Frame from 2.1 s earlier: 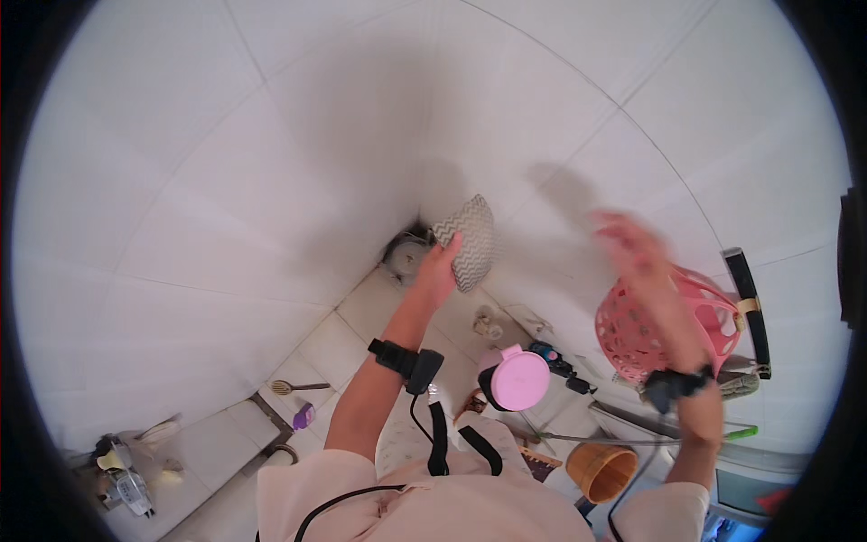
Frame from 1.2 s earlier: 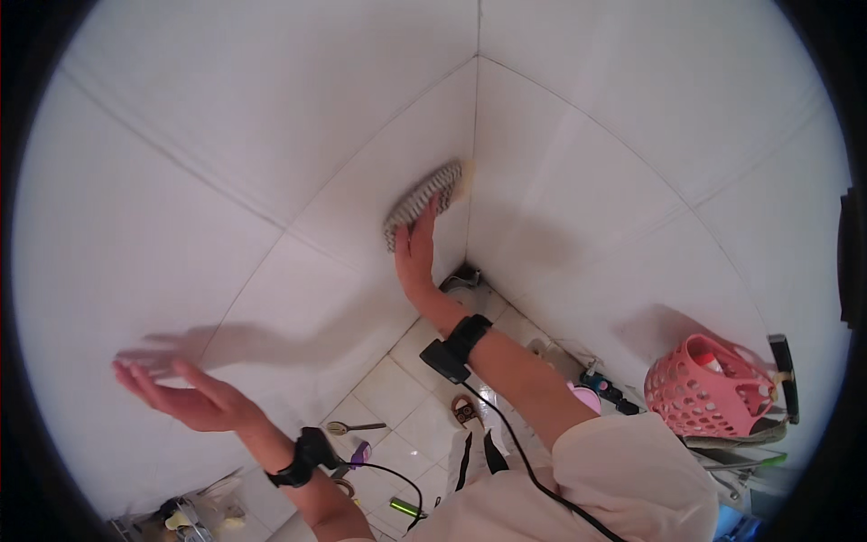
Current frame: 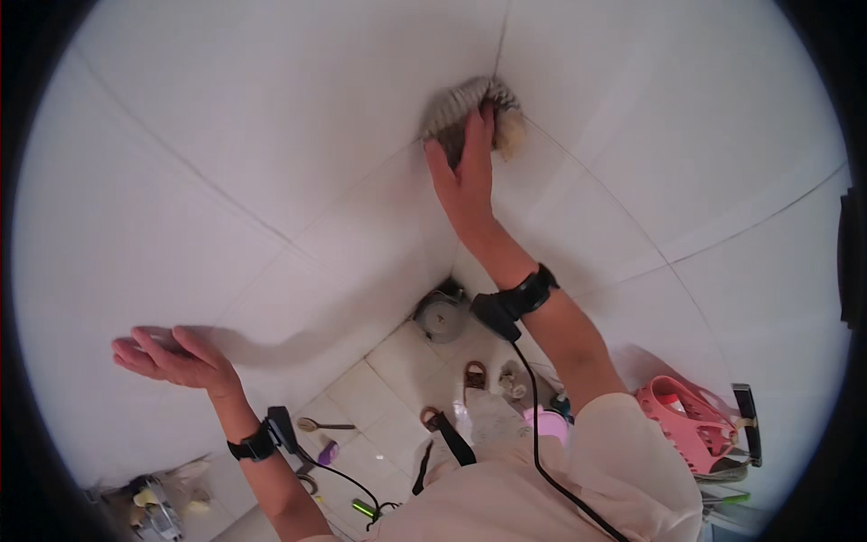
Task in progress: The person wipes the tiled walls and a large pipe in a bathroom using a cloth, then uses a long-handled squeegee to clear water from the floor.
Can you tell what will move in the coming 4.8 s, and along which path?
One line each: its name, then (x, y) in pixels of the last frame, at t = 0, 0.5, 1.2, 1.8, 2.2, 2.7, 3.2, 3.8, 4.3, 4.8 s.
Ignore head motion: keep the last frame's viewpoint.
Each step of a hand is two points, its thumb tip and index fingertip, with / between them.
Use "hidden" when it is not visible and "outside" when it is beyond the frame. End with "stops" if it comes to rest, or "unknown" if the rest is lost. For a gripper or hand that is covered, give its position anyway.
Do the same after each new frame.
gray zigzag and yellow cleaning cloth: (474, 115) (447, 237) (477, 168) (477, 179) (508, 109) (481, 248) (487, 242) (507, 264) (587, 181) (630, 197)
left hand: (172, 327)/(133, 326) (181, 326)/(148, 318) (263, 385)/(246, 372) (265, 397)/(246, 383) (265, 413)/(247, 399) (285, 432)/(270, 417) (314, 415)/(302, 399) (325, 417)/(314, 402) (314, 413)/(306, 396) (280, 420)/(272, 403)
right hand: (433, 166)/(471, 122) (438, 245)/(446, 226) (486, 200)/(475, 169) (486, 208)/(482, 200) (523, 154)/(509, 128) (493, 253)/(493, 245) (501, 259)/(498, 250) (523, 279)/(521, 271) (585, 233)/(579, 207) (637, 245)/(634, 238)

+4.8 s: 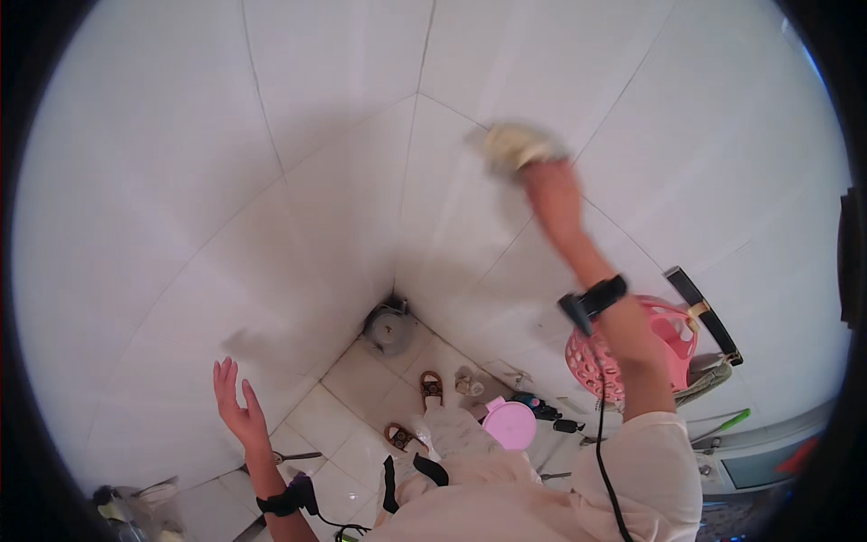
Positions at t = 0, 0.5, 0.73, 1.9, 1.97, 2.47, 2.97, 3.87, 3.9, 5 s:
gray zigzag and yellow cleaning cloth: (522, 149) (486, 174) (516, 52) (304, 22) (305, 17) hidden hidden hidden hidden hidden
left hand: (241, 386)/(233, 365) (257, 383)/(250, 362) (213, 377)/(205, 353) (79, 260)/(52, 235) (75, 265)/(47, 240) (105, 250)/(81, 214) (73, 354)/(39, 334) (172, 523)/(160, 521) (173, 522)/(161, 520) (168, 490)/(155, 483)
right hand: (536, 185)/(533, 180) (504, 189)/(495, 176) (529, 87)/(520, 66) (298, 34)/outside (295, 42)/outside unknown

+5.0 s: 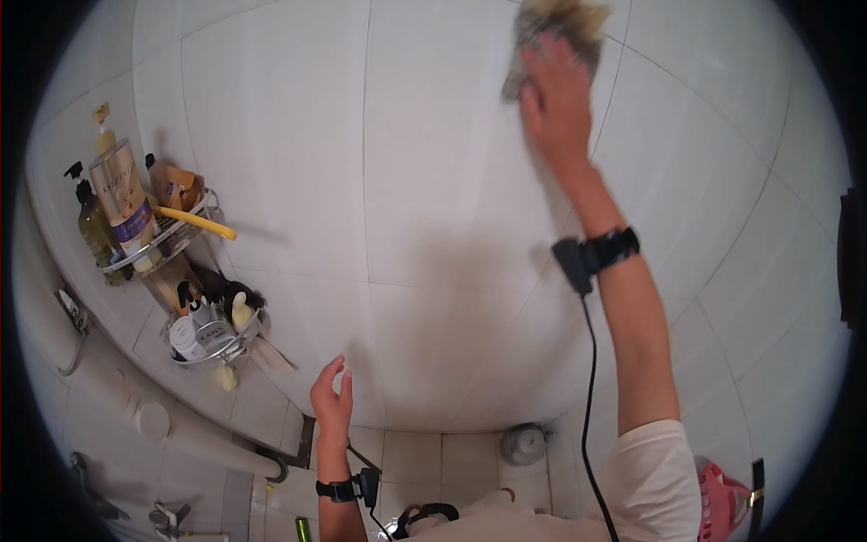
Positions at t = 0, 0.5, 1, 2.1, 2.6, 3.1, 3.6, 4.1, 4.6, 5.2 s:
gray zigzag and yellow cleaning cloth: (557, 41) (493, 72) (542, 141) (536, 290) (639, 185) (703, 174) (552, 296) (547, 220) (354, 377) (57, 392)
left hand: (347, 372)/(340, 357) (358, 377)/(350, 360) (349, 382)/(343, 364) (421, 387)/(416, 370) (452, 377)/(449, 361) (485, 373)/(481, 358) (444, 405)/(434, 392) (364, 483)/(346, 470) unknown
right hand: (529, 94)/(527, 58) (485, 131)/(475, 106) (544, 184)/(536, 172) (530, 303)/(530, 290) (603, 222)/(614, 197) (668, 190)/(687, 166) (558, 306)/(559, 307) (552, 240)/(552, 227) (361, 362)/(350, 354) unknown

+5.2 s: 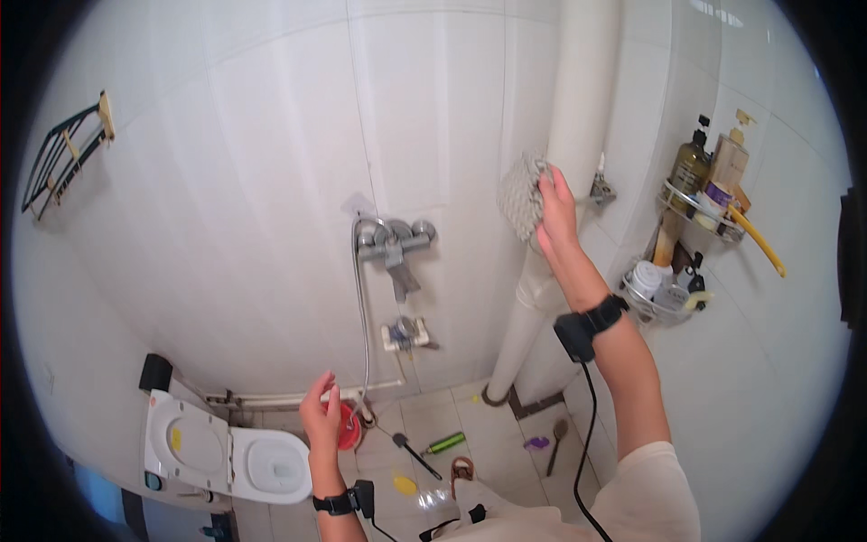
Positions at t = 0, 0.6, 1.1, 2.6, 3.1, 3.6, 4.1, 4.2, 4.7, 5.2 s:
gray zigzag and yellow cleaning cloth: (526, 198) (417, 119) (522, 85) outside (551, 53) (601, 57) (569, 151) (572, 121) (569, 29) outside
left hand: (334, 391)/(328, 377) (322, 297)/(317, 284) (282, 148)/(270, 125) (291, 145)/(280, 124) (284, 147)/(276, 125) stops
right hand: (539, 180)/(539, 168) (406, 144)/(407, 116) (488, 112)/(510, 89) outside (553, 94)/(544, 69) (578, 74)/(592, 44) (560, 175)/(559, 156) (571, 141)/(573, 126) (568, 64)/(569, 51) (590, 22)/outside

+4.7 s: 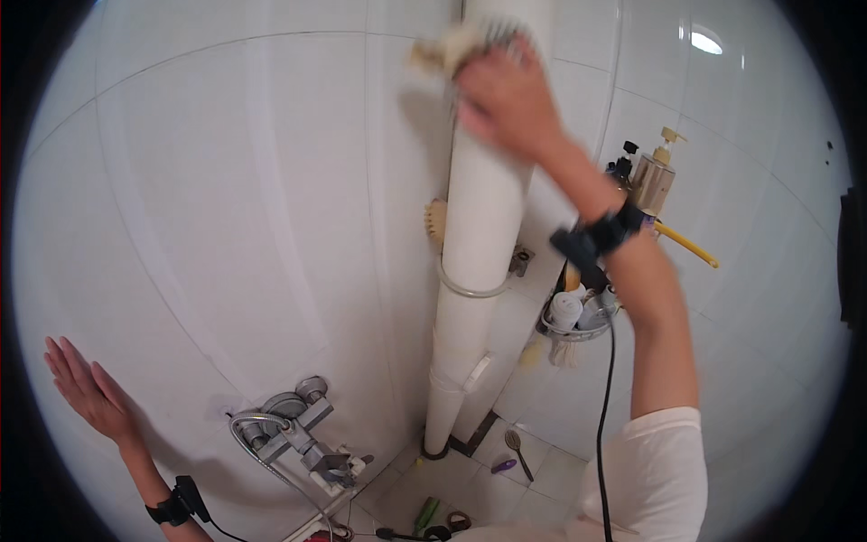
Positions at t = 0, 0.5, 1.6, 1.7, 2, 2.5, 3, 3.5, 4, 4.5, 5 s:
gray zigzag and yellow cleaning cloth: (471, 50) outside outside outside (462, 217) (485, 321) (462, 320) (501, 296) (489, 330) (500, 342) (431, 409)
right hand: (467, 106)/(470, 85) (510, 40)/outside outside outside (463, 248)/(465, 238) (456, 348)/(463, 325) (455, 342)/(449, 322) (482, 313)/(502, 288) (477, 339)/(490, 313) (513, 347)/(509, 330) (480, 397)/(473, 383)

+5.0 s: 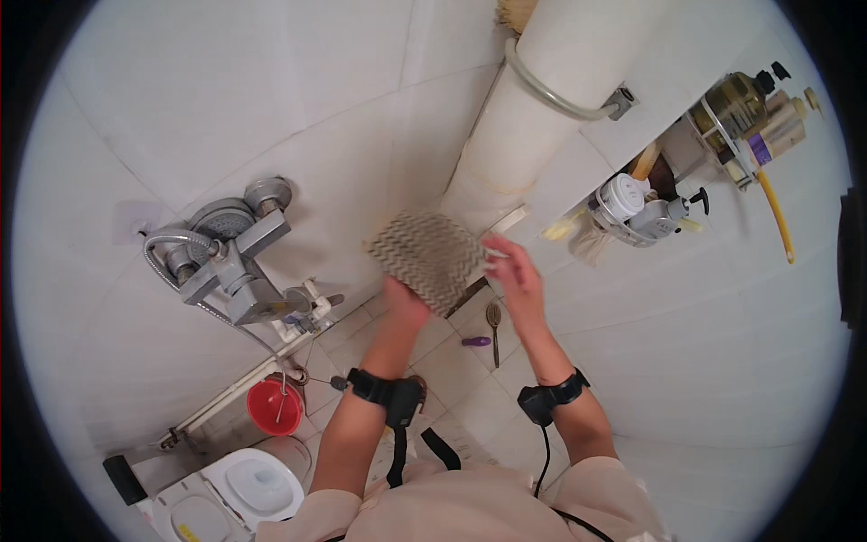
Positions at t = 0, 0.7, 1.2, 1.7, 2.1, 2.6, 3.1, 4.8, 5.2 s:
gray zigzag and yellow cleaning cloth: (428, 256) (461, 199) (504, 231) (422, 251) (446, 197) (456, 229) (453, 268) (472, 247) (441, 160)
left hand: (397, 247)/(422, 231) (473, 221)/(456, 197) (518, 248)/(535, 224) (440, 255)/(434, 240) (451, 211)/(443, 199) (461, 240)/(442, 227) (444, 249)/(452, 238) (465, 258)/(475, 248) (335, 252)/(339, 209)
right hand: (499, 262)/(495, 239) (587, 131)/(570, 115) (590, 130)/(569, 116) (542, 139)/(568, 105) (562, 144)/(588, 115) (574, 143)/(588, 115) (558, 140)/(572, 116) (490, 279)/(505, 247) (488, 176)/(485, 149)

